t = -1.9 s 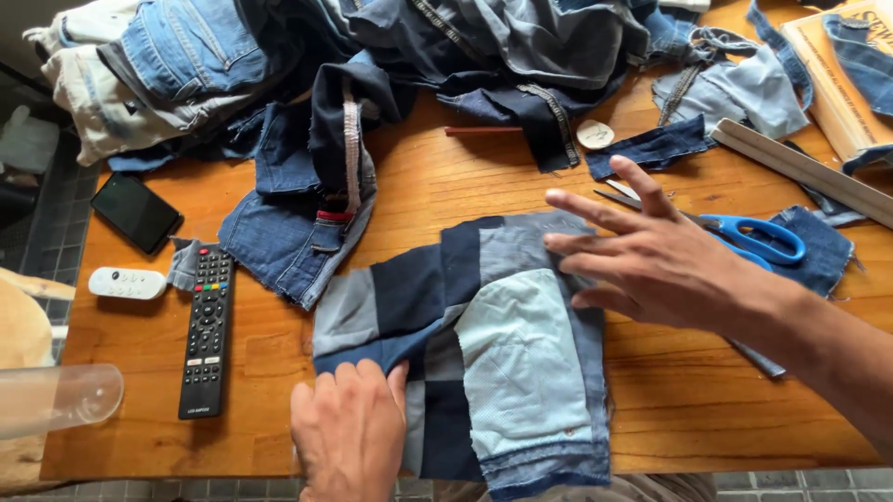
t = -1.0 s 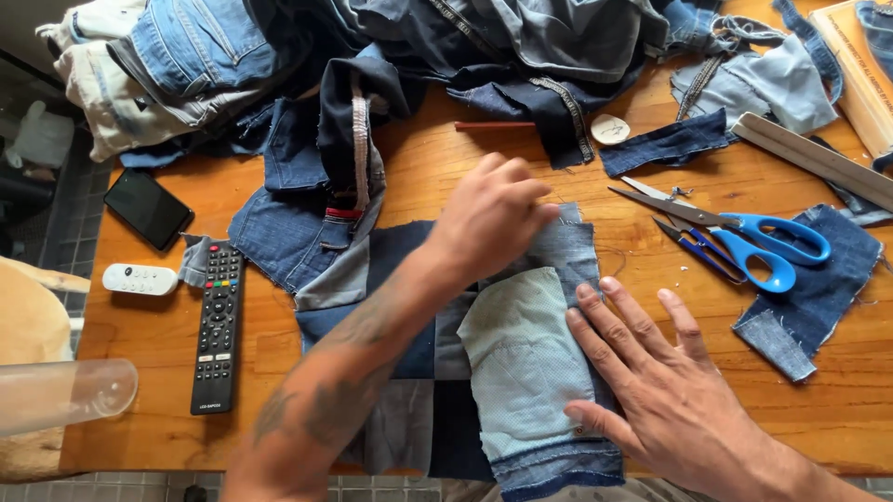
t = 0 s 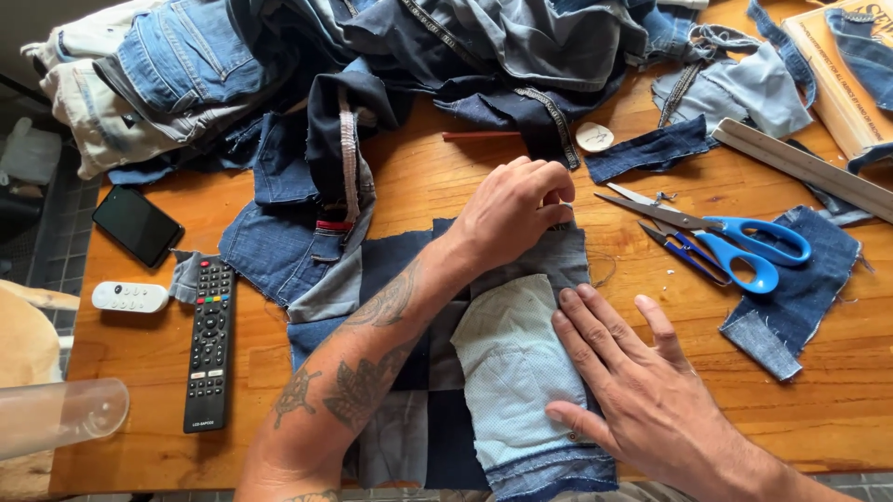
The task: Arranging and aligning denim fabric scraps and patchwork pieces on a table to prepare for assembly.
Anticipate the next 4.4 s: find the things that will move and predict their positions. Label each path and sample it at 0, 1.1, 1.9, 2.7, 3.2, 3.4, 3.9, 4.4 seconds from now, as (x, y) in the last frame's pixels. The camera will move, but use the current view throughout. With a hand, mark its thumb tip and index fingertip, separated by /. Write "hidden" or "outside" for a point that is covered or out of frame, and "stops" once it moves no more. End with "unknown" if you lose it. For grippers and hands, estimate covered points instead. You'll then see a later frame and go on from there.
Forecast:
denim piece with pale pocket lining: (530, 357) (540, 369) (528, 324) (524, 316) stops
checkered denim patchwork panel: (435, 354) (435, 354) (434, 322) (441, 320) stops
left hand: (570, 214)/(565, 199) (581, 420)/(569, 267) (571, 366)/(548, 224) (528, 438)/(521, 429) (576, 456)/(588, 421) (574, 441)/(603, 403) (578, 443)/(601, 406) (575, 443)/(598, 417)
right hand: (548, 409)/(554, 314) outside/(585, 403) (594, 490)/(600, 435) (601, 486)/(600, 434) (612, 485)/(602, 433) (619, 486)/(600, 433) (630, 487)/(605, 442) (637, 485)/(612, 407)

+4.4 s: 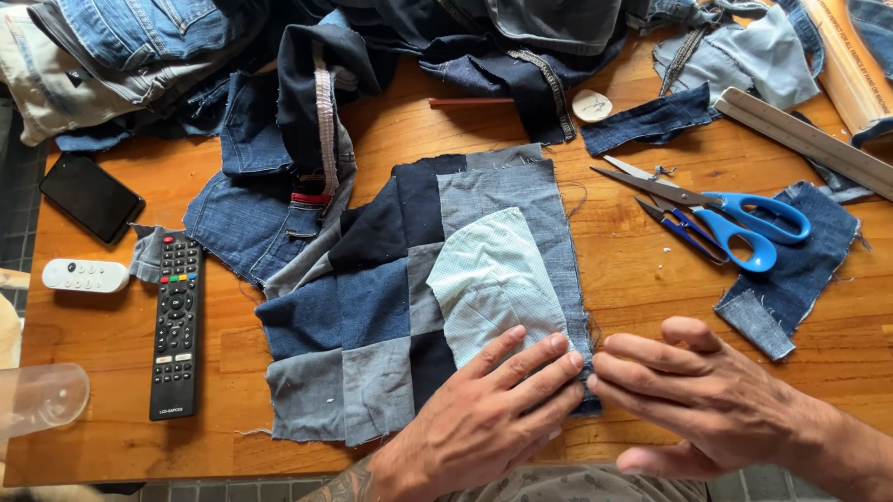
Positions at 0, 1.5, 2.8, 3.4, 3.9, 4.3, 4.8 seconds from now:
denim piece with pale pocket lining: (508, 290) (504, 289) (509, 292) (506, 269) (507, 263) stops
left hand: (557, 420)/(582, 393) (561, 415)/(553, 415) (527, 411)/(534, 393) (502, 318)/(492, 316) (499, 307)/(491, 298) (500, 305)/(496, 303) (477, 293)/(485, 284)
right hand: (619, 461)/(596, 383) (589, 418)/(596, 412) (604, 397)/(592, 386) (594, 319)/(557, 282) (551, 295)/(548, 304) (552, 297)/(559, 303) (572, 287)/(562, 283)

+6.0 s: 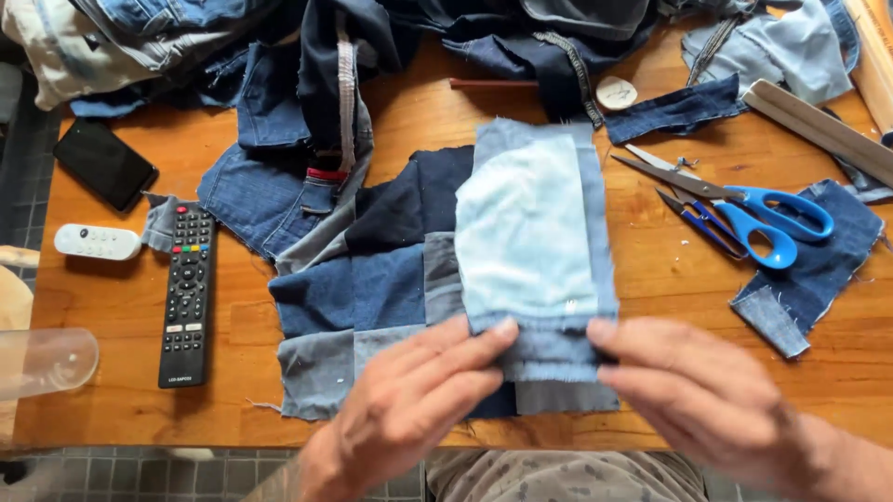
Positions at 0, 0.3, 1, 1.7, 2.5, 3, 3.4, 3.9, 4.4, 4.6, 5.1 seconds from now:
denim piece with pale pocket lining: (536, 251) (540, 279) (544, 299) (545, 299) (550, 298) (533, 293) (526, 296) (523, 297) (521, 297) (519, 297) (534, 288)
left hand: (487, 384)/(491, 377) (497, 413)/(496, 410) (508, 441)/(507, 437) (525, 435)/(509, 410) (570, 178)/(574, 166) (551, 170)/(549, 158) (547, 179)/(547, 170) (551, 177)/(552, 167) (545, 171)/(550, 166) (544, 172)/(549, 162) (571, 157)/(568, 151)
right hand: (620, 389)/(606, 366) (627, 428)/(616, 409) (621, 446)/(612, 430) (620, 459)/(604, 427) (599, 452)/(592, 420) (606, 449)/(592, 407) (604, 453)/(591, 407) (602, 449)/(590, 408) (600, 449)/(588, 405) (599, 449)/(587, 404) (599, 446)/(593, 413)

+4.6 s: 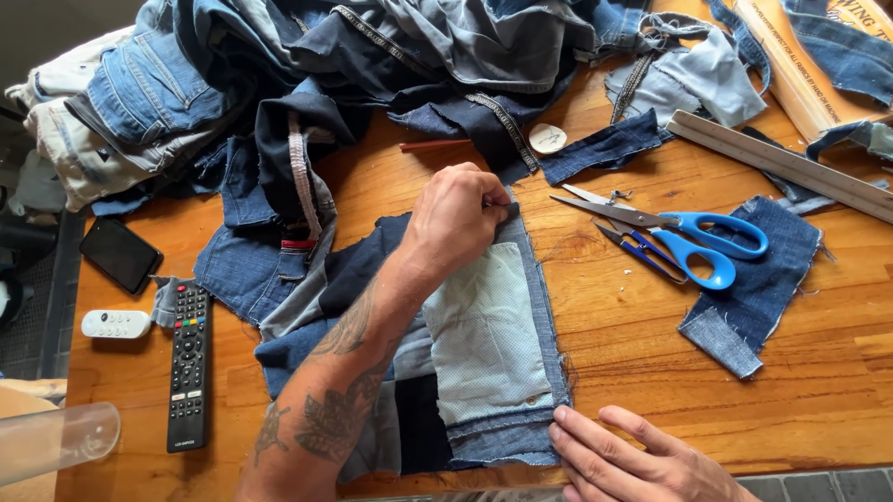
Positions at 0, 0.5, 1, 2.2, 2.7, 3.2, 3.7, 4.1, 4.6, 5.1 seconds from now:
denim piece with pale pocket lining: (490, 335) (501, 326) stops
checkered denim patchwork panel: (406, 340) (416, 332) stops
left hand: (502, 213)/(505, 203) (522, 197)/(519, 192) (547, 251)/(536, 226) (574, 316)/(541, 213) (569, 454)/(535, 449) (530, 460)/(530, 449) (523, 457)/(525, 446) (509, 472)/(509, 452) (503, 481)/(505, 457) (473, 477)/(472, 461)
right hand: (567, 485)/(552, 440) (564, 483)/(558, 449) (557, 481)/(561, 460) (566, 484)/(560, 458) (569, 480)/(576, 466) (568, 483)/(567, 458) (586, 479)/(573, 455) (598, 487)/(577, 455) (594, 493)/(577, 457) (603, 498)/(580, 457)

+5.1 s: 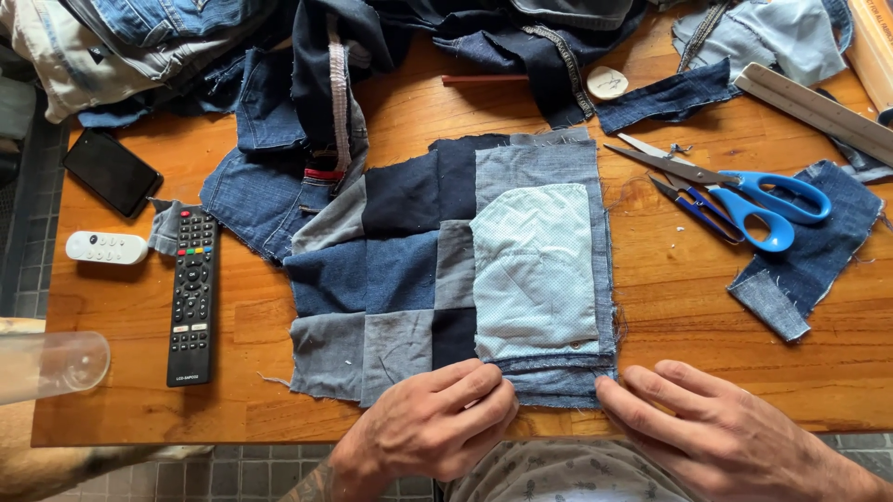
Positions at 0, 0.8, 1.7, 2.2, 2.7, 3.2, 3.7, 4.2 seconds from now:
left hand: (511, 414)/(508, 399) (497, 407)/(501, 396) (551, 441)/(579, 398) (594, 472)/(575, 393) (590, 429)/(592, 392) (590, 396)/(595, 389) (595, 396)/(594, 388) (585, 403)/(597, 391)
right hand: (638, 442)/(612, 404) (645, 440)/(612, 407) (642, 439)/(608, 408) (644, 439)/(610, 407) (635, 345)/(622, 360) (517, 156)/(527, 148) (521, 140)/(537, 133) (508, 162)/(513, 148)

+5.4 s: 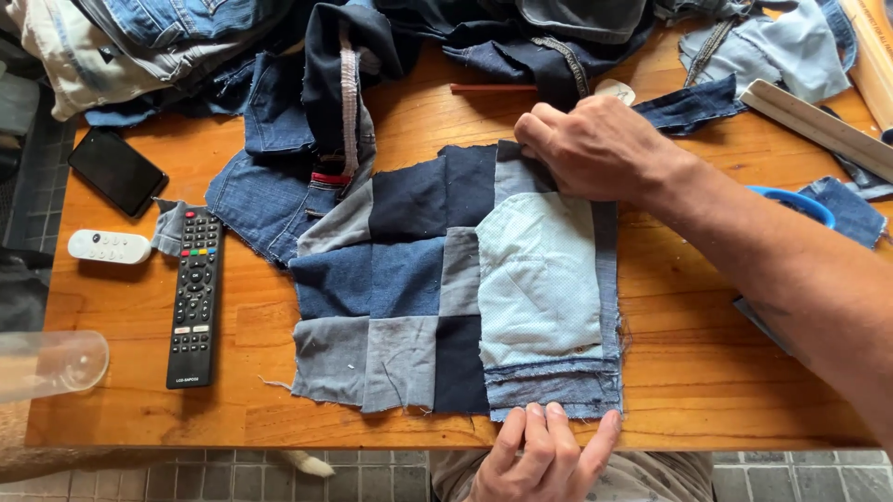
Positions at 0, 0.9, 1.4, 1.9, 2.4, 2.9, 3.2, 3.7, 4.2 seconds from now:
left hand: (566, 412)/(616, 411) (601, 421)/(617, 411) (592, 428)/(619, 410) (600, 336)/(571, 334) (588, 176)/(586, 162) (591, 155)/(582, 157) (575, 155)/(584, 140) (587, 162)/(575, 161) (594, 166)/(578, 156)
right hand: (527, 144)/(537, 137) (516, 138)/(531, 129) (633, 429)/(624, 398) (619, 447)/(618, 411) (615, 448)/(613, 405) stops

